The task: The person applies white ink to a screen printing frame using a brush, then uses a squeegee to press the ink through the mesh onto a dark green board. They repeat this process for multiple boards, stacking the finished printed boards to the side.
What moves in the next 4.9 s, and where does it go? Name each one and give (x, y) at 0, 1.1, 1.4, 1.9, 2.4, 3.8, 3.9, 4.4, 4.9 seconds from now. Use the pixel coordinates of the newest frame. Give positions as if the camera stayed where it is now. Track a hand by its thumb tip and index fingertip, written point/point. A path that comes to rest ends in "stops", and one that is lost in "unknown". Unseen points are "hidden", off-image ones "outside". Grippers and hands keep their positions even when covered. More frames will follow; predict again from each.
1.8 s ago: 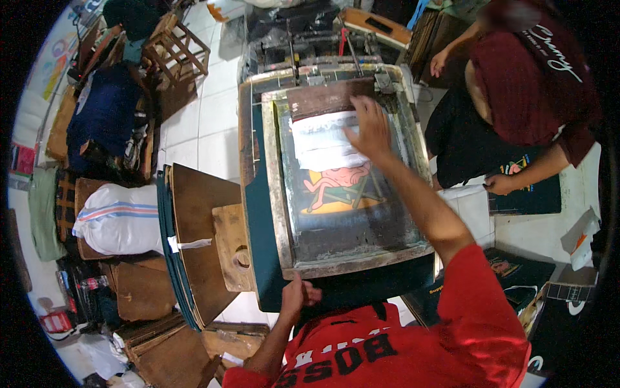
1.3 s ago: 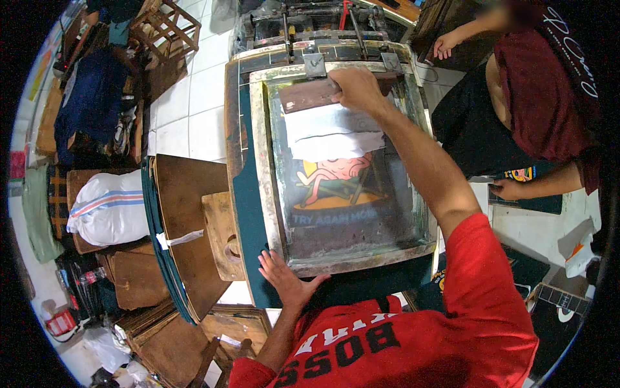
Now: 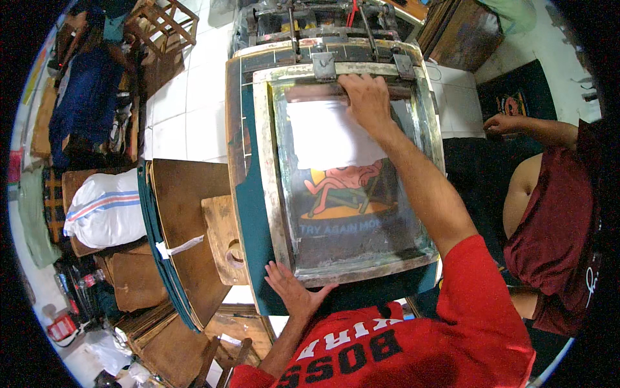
screen printing frame: (344, 175) (346, 177) (343, 178) (350, 186) (356, 214) outside outside outside outside
wooden squeegee: (347, 92) (364, 143) (336, 86) (328, 69) stops
board with dark green printed fabric: hidden hidden hidden hidden hidden (184, 230) (183, 232) (149, 231) (197, 250)
left hand: (335, 285)/(278, 263) (304, 287)/(272, 269) (304, 288)/(270, 271) (317, 288)/(260, 253) unknown
right hand: (349, 96)/(344, 83) (362, 144)/(356, 132) (345, 92)/(339, 69) (365, 247)/(372, 234) (547, 292)/(551, 217) unknown

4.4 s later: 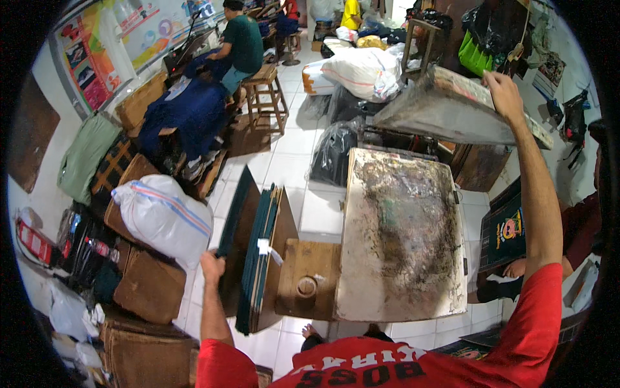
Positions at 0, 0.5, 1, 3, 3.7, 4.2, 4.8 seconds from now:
screen printing frame: (455, 112) (456, 108) (464, 105) hidden (437, 218) (406, 234) (406, 237)
wooden squeegee: (427, 154) (427, 154) (427, 154) (427, 154) (427, 154) (424, 173) (435, 187)
board with dark green printed fabric: (235, 238) (305, 247) (313, 272) (395, 253) stops
left hand: (223, 257)/(220, 252) (318, 328)/(323, 312) (279, 351)/(273, 356) (336, 292)/(310, 287) (373, 269)/(384, 267) (381, 303)/(351, 285) (389, 305)/(350, 282)
right hand: (485, 73)/(486, 80) (475, 48)/(476, 54) (476, 47)/(476, 52) unknown

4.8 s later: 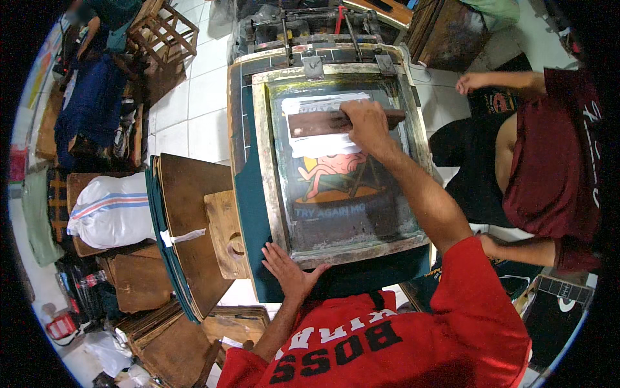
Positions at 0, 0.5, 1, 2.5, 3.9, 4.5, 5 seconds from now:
screen printing frame: (341, 165) (339, 167) hidden (336, 164) outside outside outside
wooden squeegee: (345, 121) (335, 94) (338, 93) (328, 79) hidden hidden hidden
board with dark green printed fabric: hidden hidden hidden hidden (179, 234) (130, 259) (229, 250)
right hand: (350, 125)/(344, 112) (339, 99)/(333, 84) (339, 99)/(334, 88) (339, 88)/(336, 64) unknown

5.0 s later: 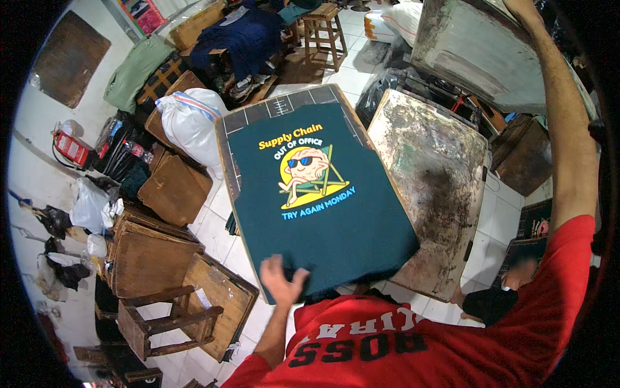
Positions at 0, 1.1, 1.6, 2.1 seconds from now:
screen printing frame: (489, 58) (479, 67) hidden hidden
board with dark green printed fabric: (315, 194) (408, 210) (409, 209) (411, 205)
left hand: (299, 272)/(283, 262) (330, 230)/(316, 216) (329, 226)/(312, 211) (331, 226)/(307, 207)

